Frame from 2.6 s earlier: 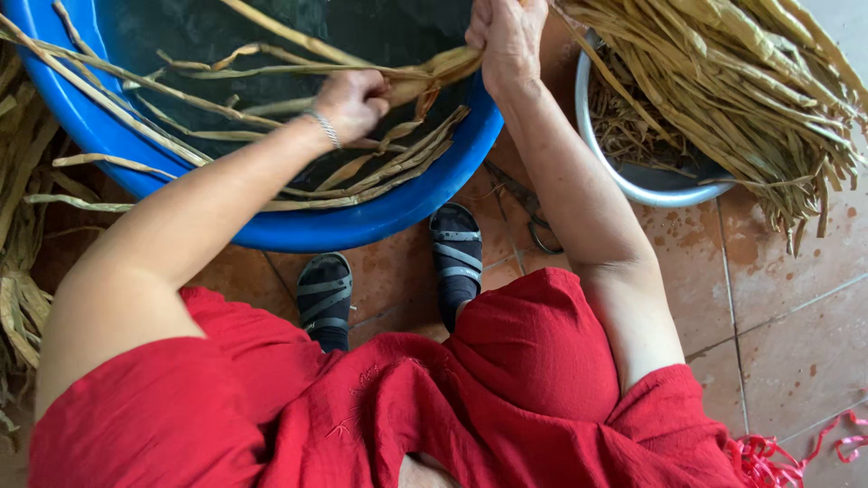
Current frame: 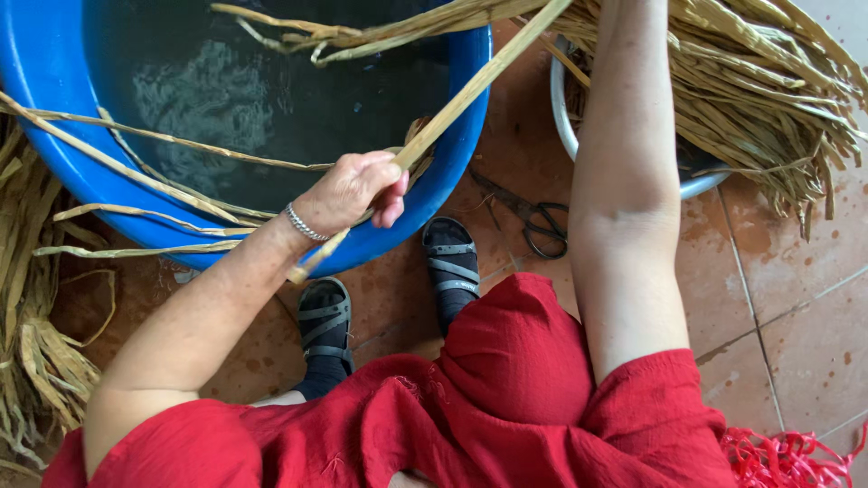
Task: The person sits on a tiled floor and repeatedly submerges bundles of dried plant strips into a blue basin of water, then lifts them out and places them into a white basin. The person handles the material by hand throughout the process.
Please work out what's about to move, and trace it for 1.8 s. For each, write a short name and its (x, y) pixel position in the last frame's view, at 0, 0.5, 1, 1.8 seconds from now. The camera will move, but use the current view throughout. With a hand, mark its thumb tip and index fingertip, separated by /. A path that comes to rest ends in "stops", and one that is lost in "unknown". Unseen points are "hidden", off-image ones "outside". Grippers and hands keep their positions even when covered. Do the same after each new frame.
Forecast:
bundle of dried tan plant strips: (461, 19) (379, 38) (338, 76) (374, 105)
left hand: (397, 167)/(397, 193) (280, 140)/(277, 138) (405, 154)/(401, 141) (374, 68)/(390, 82)

